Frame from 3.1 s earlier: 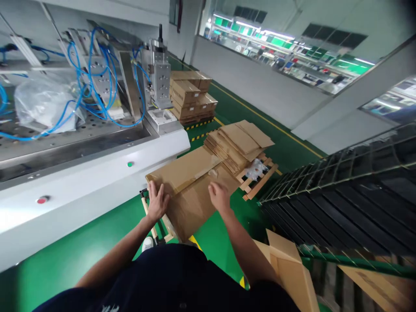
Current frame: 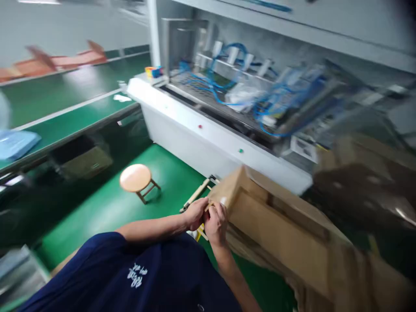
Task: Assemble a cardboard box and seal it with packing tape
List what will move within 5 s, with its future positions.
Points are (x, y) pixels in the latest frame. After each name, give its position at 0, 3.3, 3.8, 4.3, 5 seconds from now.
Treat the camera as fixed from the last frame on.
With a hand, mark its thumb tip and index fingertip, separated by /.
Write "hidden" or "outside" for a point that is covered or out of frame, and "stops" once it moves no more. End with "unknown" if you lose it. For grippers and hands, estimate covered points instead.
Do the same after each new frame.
blue and orange tape dispenser: (153, 72) (153, 72) (143, 78) (128, 85) (139, 153)
right hand: (207, 206)/(206, 206) (155, 92)/(154, 93) unknown

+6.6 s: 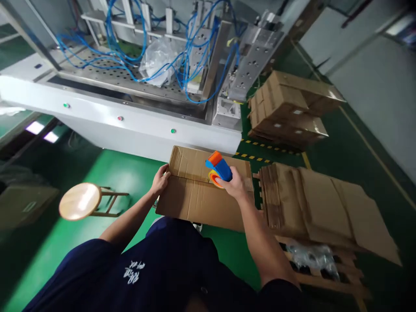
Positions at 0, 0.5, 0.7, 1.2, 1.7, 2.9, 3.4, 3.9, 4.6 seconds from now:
brown cardboard box: (203, 191) (211, 192) (209, 192) (208, 190) (207, 193) (207, 197) stops
blue and orange tape dispenser: (218, 169) (210, 170) (211, 169) (213, 170) (198, 174) (191, 178) (190, 178) (189, 179) (197, 182)
left hand: (169, 172)/(169, 164) (166, 180)/(165, 176) (166, 175)/(166, 177) (167, 174)/(163, 173) (169, 174)/(165, 172) (182, 167)/(182, 172) unknown
right hand: (216, 178)/(224, 172) (209, 177)/(212, 170) (209, 175)/(214, 169) (210, 175)/(215, 169) (199, 181)/(201, 171) (196, 184)/(197, 171) (198, 183)/(195, 168) (197, 182)/(194, 166) (207, 185)/(197, 174)

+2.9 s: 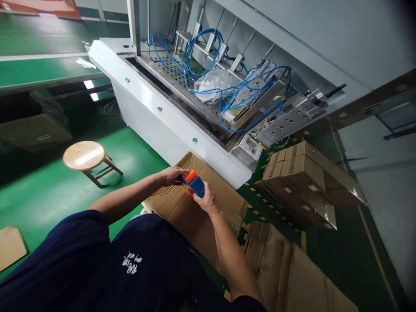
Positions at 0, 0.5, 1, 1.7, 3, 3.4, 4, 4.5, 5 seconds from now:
blue and orange tape dispenser: (194, 184) (193, 183) (192, 183) (197, 191) (194, 191) (194, 191) (199, 194) (237, 230) (234, 226)
right hand: (193, 193)/(200, 183) (195, 193)/(199, 178) (195, 192)/(199, 176) (201, 200)/(198, 185) (201, 200)/(196, 185) (200, 200)/(195, 185) (207, 206)/(200, 187) (247, 244)/(236, 221) (244, 238)/(231, 220)

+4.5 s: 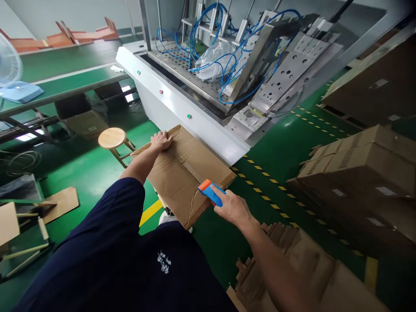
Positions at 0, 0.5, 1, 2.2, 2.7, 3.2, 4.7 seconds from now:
blue and orange tape dispenser: (211, 192) (209, 189) (213, 194) hidden (226, 235) (242, 218) (238, 177)
left hand: (173, 136)/(165, 135) (172, 136)/(164, 131) (206, 172)/(200, 160) (207, 217)/(215, 207) (208, 214)/(214, 206) (236, 222)/(230, 223) (190, 224)/(182, 231)

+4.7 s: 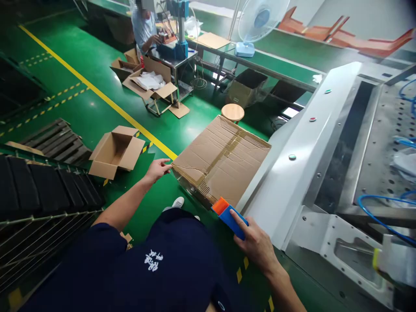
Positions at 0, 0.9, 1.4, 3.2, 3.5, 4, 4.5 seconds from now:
blue and orange tape dispenser: (229, 218) (225, 213) (223, 212) hidden (235, 280) (174, 254) (173, 267)
left hand: (176, 166)/(171, 163) (172, 166)/(168, 165) (172, 165)/(168, 164) (217, 207)/(226, 192) (201, 198)/(217, 191) (188, 183)/(205, 175) (185, 172)/(204, 169)
right hand: (240, 230)/(232, 210) (234, 231)/(226, 206) (230, 229)/(223, 206) unknown

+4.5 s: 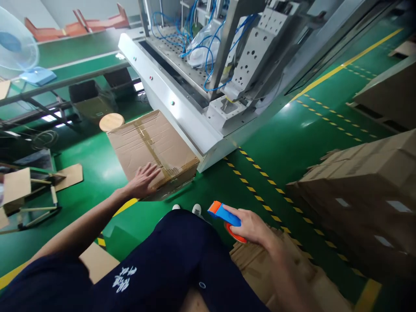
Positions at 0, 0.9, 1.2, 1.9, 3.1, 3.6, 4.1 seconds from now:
brown cardboard box: (153, 156) (161, 154) stops
blue and orange tape dispenser: (228, 219) (237, 207) (185, 189) (73, 160) (116, 110) (112, 136) (117, 133)
left hand: (154, 189)/(158, 170) (207, 164)/(207, 160) (142, 185)/(149, 183) (31, 150)/(62, 152) (125, 105)/(130, 109) (158, 106)/(162, 106) (166, 112)/(168, 112)
right hand: (235, 227)/(223, 206) (240, 213)/(233, 195) (185, 194)/(187, 173) (83, 166)/(70, 152) (111, 118)/(119, 107) (101, 138)/(114, 139) (107, 134)/(120, 135)

